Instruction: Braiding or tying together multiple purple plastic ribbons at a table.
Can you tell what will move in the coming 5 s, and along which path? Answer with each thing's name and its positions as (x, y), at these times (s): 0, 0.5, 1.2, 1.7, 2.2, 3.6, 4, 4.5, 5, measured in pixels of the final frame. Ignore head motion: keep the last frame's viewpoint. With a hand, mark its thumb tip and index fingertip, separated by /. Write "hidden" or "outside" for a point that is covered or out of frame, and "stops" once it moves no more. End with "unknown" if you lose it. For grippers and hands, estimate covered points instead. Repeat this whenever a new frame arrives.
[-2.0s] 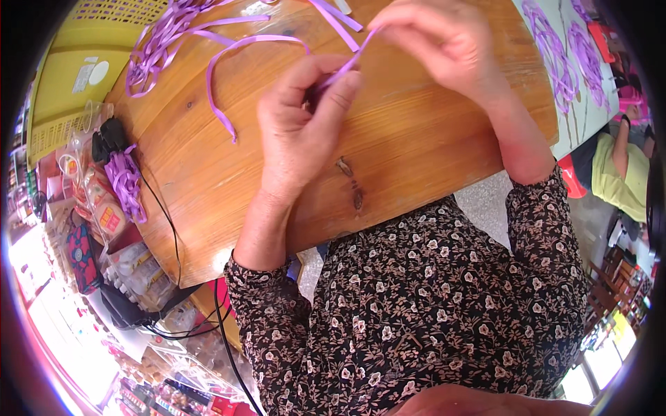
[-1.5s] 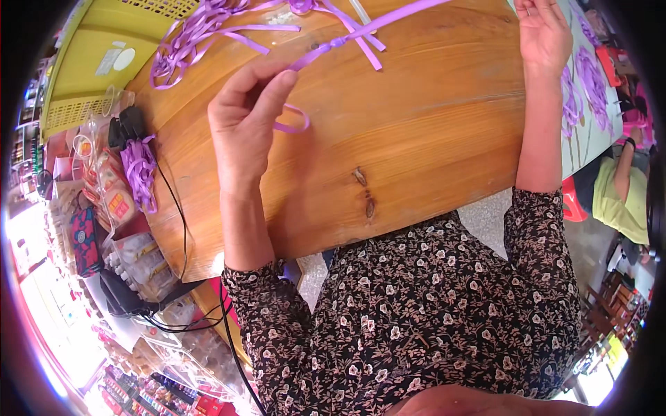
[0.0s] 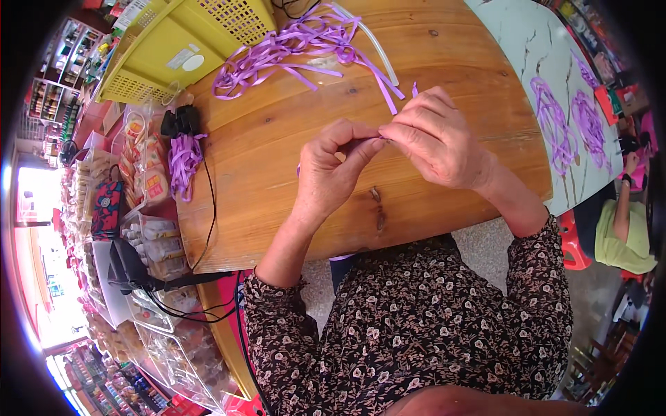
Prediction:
knotted purple ribbon: (383, 136) (400, 97) (418, 101) (409, 116) (391, 172) (387, 164) (380, 165) (387, 163) (387, 166)
left hand: (375, 141)/(375, 136) (250, 151)/(249, 145) (178, 177)/(181, 167) (207, 134)/(213, 121) (301, 127)/(305, 111) (377, 129)/(368, 109) (364, 137)/(359, 124) (373, 136)/(365, 113) (361, 134)/(359, 115)
right hand: (402, 136)/(391, 127) (534, 90)/(535, 82) (572, 110)/(570, 104) (584, 101)/(581, 88) (448, 88)/(434, 72) (386, 122)/(372, 101) (382, 135)/(370, 113) (379, 126)/(364, 110) (381, 126)/(373, 110)

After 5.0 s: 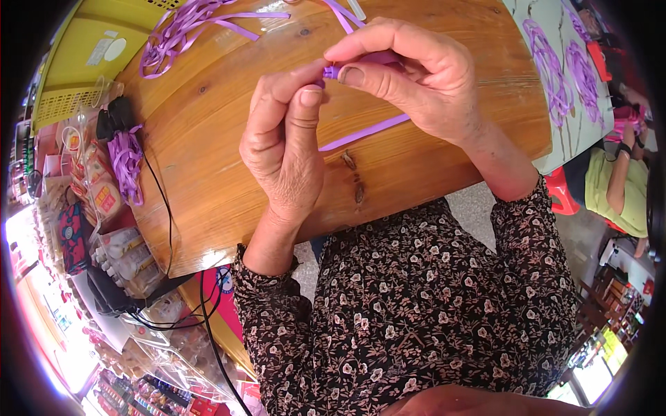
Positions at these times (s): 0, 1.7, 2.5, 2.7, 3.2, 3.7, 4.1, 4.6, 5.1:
knotted purple ribbon: (364, 132) (355, 133) (364, 128) (364, 130) (359, 128) (369, 122) (365, 130) (359, 135) (386, 132)
left hand: (320, 88)/(315, 62) (326, 89)/(319, 77) (326, 99)/(326, 90) (324, 100)/(323, 91) (334, 97)/(326, 94) (331, 94)/(329, 88) (310, 79)/(313, 73) (308, 77)/(324, 81) (279, 69)/(286, 57)
right hand: (350, 74)/(336, 53) (363, 79)/(348, 59) (366, 85)/(356, 69) (364, 88)/(353, 73) (361, 91)/(355, 77) (348, 88)/(341, 79) (348, 75)/(331, 47) (337, 93)/(318, 59) (352, 73)/(344, 56)

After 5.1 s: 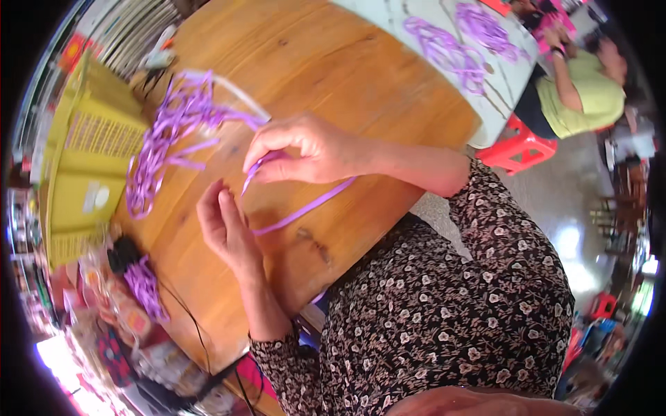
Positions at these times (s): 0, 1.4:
left hand: (222, 194)/(224, 182) (249, 177)/(246, 175)
right hand: (264, 180)/(253, 171) (202, 108)/(202, 103)

